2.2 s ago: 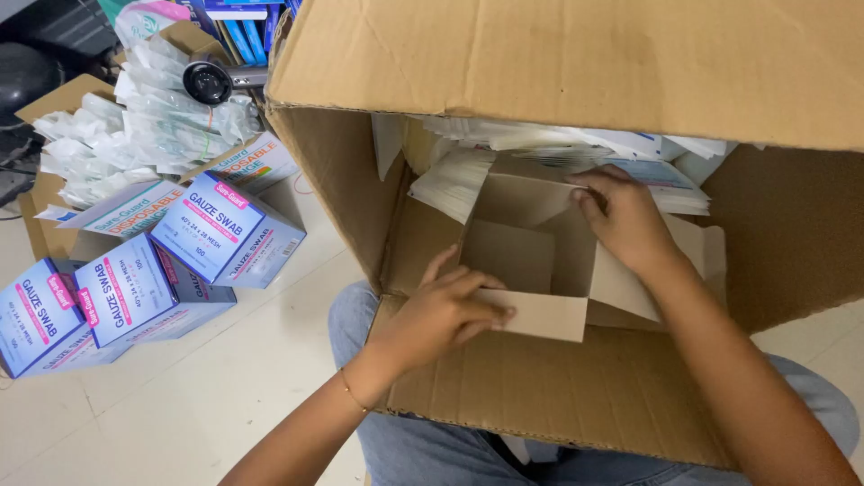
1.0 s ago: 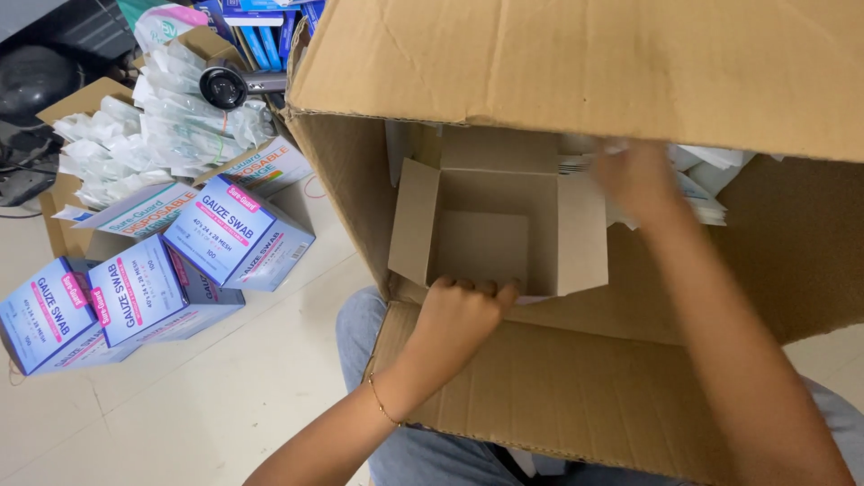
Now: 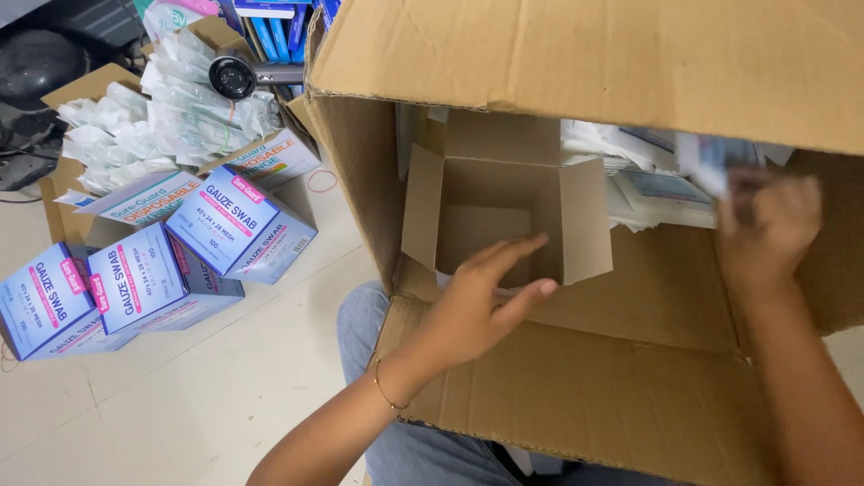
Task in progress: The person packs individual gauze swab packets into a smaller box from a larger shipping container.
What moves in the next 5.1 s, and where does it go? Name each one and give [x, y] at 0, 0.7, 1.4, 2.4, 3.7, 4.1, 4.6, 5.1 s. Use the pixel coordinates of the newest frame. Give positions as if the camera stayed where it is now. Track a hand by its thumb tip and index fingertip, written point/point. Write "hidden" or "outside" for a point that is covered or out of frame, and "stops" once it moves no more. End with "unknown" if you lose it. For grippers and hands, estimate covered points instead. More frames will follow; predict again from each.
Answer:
gauze swab packet: [713, 162] [563, 320] [518, 159] [499, 191] [510, 200] [510, 200] hidden hidden
gauze swab packet: hidden hidden hidden hidden [739, 166] [664, 292] [572, 219] [523, 181]
left hand: [551, 290]/[544, 240] [534, 292]/[552, 263] [471, 135]/[489, 100] [452, 158]/[461, 163] [610, 307]/[620, 279] [618, 273]/[636, 246] [529, 197]/[562, 156] [476, 164]/[494, 146]
right hand: [723, 192]/[738, 205] [607, 281]/[599, 205] [581, 139]/[578, 122] [548, 178]/[554, 172] [743, 188]/[756, 151] [622, 371]/[627, 312] [658, 189]/[662, 175] [587, 164]/[590, 152]

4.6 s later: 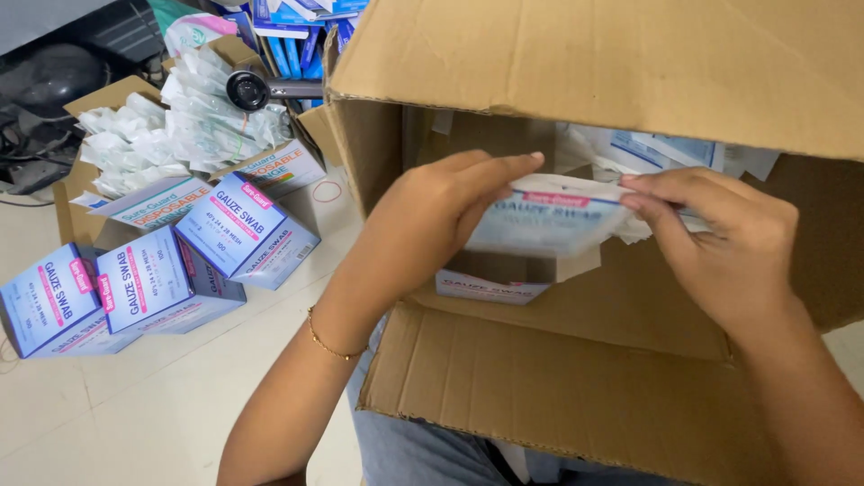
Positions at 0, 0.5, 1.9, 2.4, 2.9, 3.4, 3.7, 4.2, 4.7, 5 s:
gauze swab packet: [551, 219] [510, 187] [504, 204] [495, 202] stops
gauze swab packet: hidden hidden hidden hidden [616, 203] [597, 285] [554, 188] [515, 160] [511, 157] [506, 179]
left hand: [510, 195]/[538, 158] [467, 169]/[483, 154] [450, 186]/[459, 178] [525, 244]/[525, 236] [646, 307]/[637, 234] [560, 305]/[572, 282] [492, 201]/[500, 188] [463, 150]/[461, 126] [458, 147]/[467, 113] [454, 152]/[464, 146]
right hand: [628, 193]/[631, 180] [569, 173]/[572, 161] [604, 147]/[609, 129] [700, 168]/[705, 171] [659, 253]/[674, 210] [628, 288]/[632, 211] [606, 196]/[602, 195] [557, 166]/[560, 154] [561, 162]/[575, 125] [559, 166]/[560, 151]

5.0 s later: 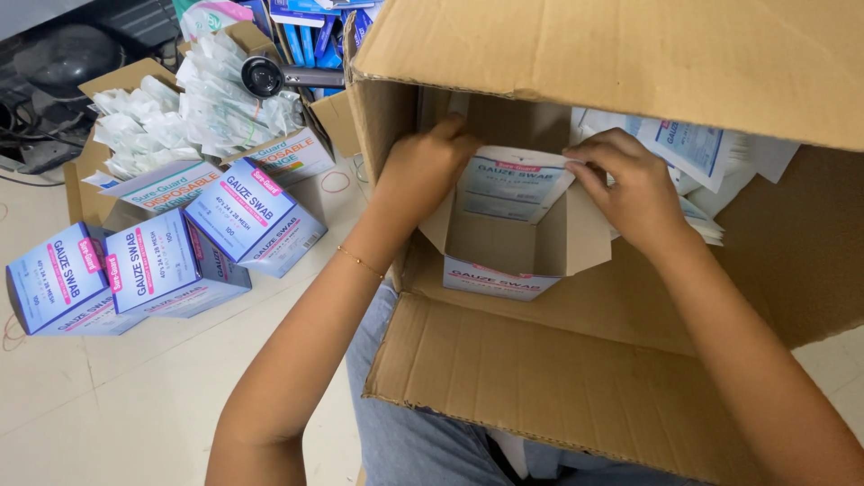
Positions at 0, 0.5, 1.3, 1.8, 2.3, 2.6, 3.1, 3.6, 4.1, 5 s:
gauze swab packet: [516, 180] [508, 202] [511, 202] [508, 209] [513, 204] [512, 205] [516, 206] [521, 205] [529, 208] hidden
gauze swab packet: hidden hidden hidden hidden hidden hidden hidden hidden [700, 168] [534, 224]
left hand: [465, 151]/[475, 145] [463, 172]/[465, 174] [466, 175]/[466, 176] [467, 188]/[471, 186] [465, 176]/[472, 174] [463, 171]/[470, 175] [473, 171]/[476, 162] [490, 175]/[495, 162] [528, 193]/[521, 155] [496, 215]/[517, 190]
right hand: [569, 169]/[570, 154] [552, 191]/[554, 184] [553, 196]/[552, 190] [549, 209]/[554, 208] [625, 144]/[618, 137] [675, 189]/[699, 139] [724, 180]/[716, 162] [731, 189]/[729, 155] [717, 207]/[720, 169] [573, 251]/[605, 190]

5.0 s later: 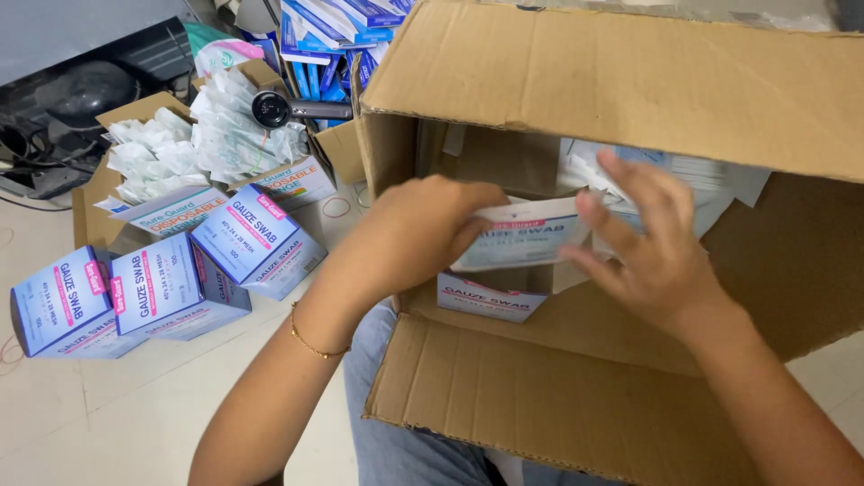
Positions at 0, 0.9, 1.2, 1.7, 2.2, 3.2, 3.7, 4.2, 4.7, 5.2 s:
gauze swab packet: [524, 236] [505, 217] [502, 223] [506, 230] [510, 226] [499, 229] [499, 229] [499, 229] hidden hidden
gauze swab packet: hidden hidden hidden hidden [637, 189] [662, 210] [519, 200] [508, 197] [502, 223] [503, 227]
left hand: [489, 228]/[508, 206] [455, 183]/[464, 186] [463, 188]/[464, 194] [474, 192]/[473, 190] [534, 235]/[540, 179] [561, 199]/[536, 175] [479, 178]/[478, 160] [468, 183]/[471, 167] [460, 187]/[464, 190] [460, 189]/[461, 191]
right hand: [560, 262]/[585, 204] [548, 197]/[549, 189] [538, 206]/[538, 205] [652, 167]/[663, 150] [656, 197]/[659, 200] [691, 220]/[683, 212] [583, 220]/[601, 168] [562, 197]/[567, 176] [545, 207]/[544, 200] [586, 179]/[580, 168]

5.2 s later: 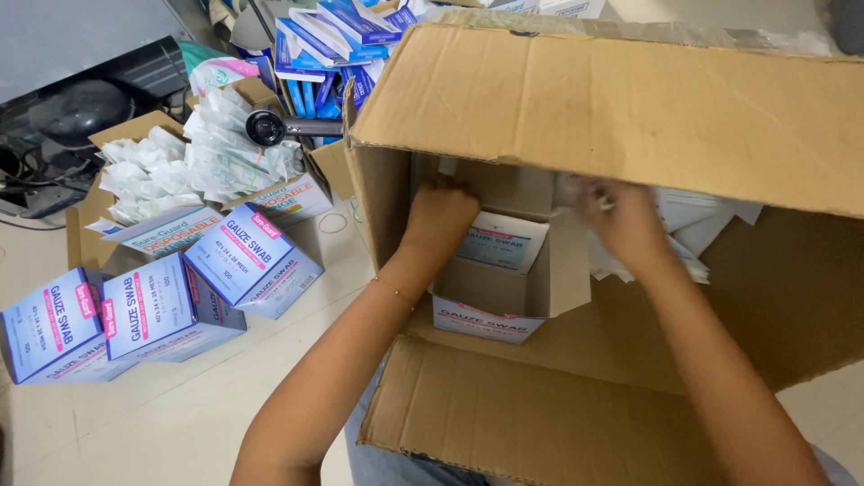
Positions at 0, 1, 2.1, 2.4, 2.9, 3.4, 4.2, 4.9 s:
gauze swab packet: hidden [567, 219] [516, 195] [504, 216] [507, 239] [508, 241] [502, 247] [497, 254]
gauze swab packet: hidden hidden hidden hidden hidden hidden [535, 230] [514, 208]
left hand: [460, 205]/[461, 206] [529, 206]/[510, 178] [468, 194]/[464, 177] [460, 193]/[460, 162] [461, 205]/[464, 210] [463, 219]/[472, 215] [504, 190]/[501, 169] [479, 186]/[475, 164]
right hand: [587, 195]/[581, 184] [579, 263]/[577, 256] [577, 194]/[585, 162] [561, 201]/[560, 187] [543, 231]/[544, 222] [619, 216]/[627, 177] [576, 260]/[561, 259] [575, 209]/[586, 170]

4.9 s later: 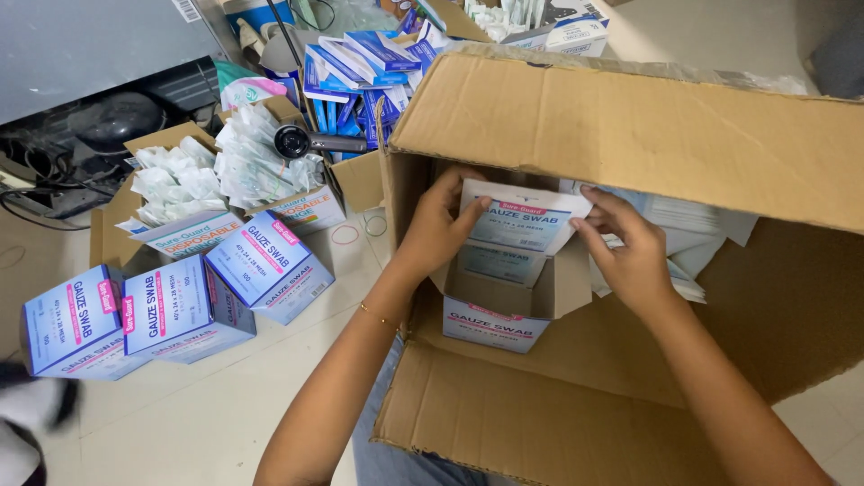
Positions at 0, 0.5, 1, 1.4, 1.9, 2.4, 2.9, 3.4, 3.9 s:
gauze swab packet: [520, 221] [512, 255] [512, 260] [521, 261] [514, 264] [514, 264] [514, 264] hidden hidden
gauze swab packet: hidden hidden hidden hidden [632, 224] [562, 241] [528, 216] [514, 241] [510, 261]
left hand: [487, 201]/[484, 181] [474, 227]/[477, 224] [472, 226]/[474, 228] [490, 241]/[494, 238] [530, 258]/[525, 251] [516, 225]/[512, 202] [484, 198]/[478, 171] [475, 218]/[481, 206] [466, 231]/[476, 228]
right hand: [576, 225]/[586, 189] [563, 239]/[563, 229] [558, 254]/[557, 245] [609, 241]/[620, 211] [640, 228]/[640, 218] [560, 306]/[574, 292] [578, 215]/[593, 195] [566, 226]/[569, 216] [551, 252]/[549, 246]

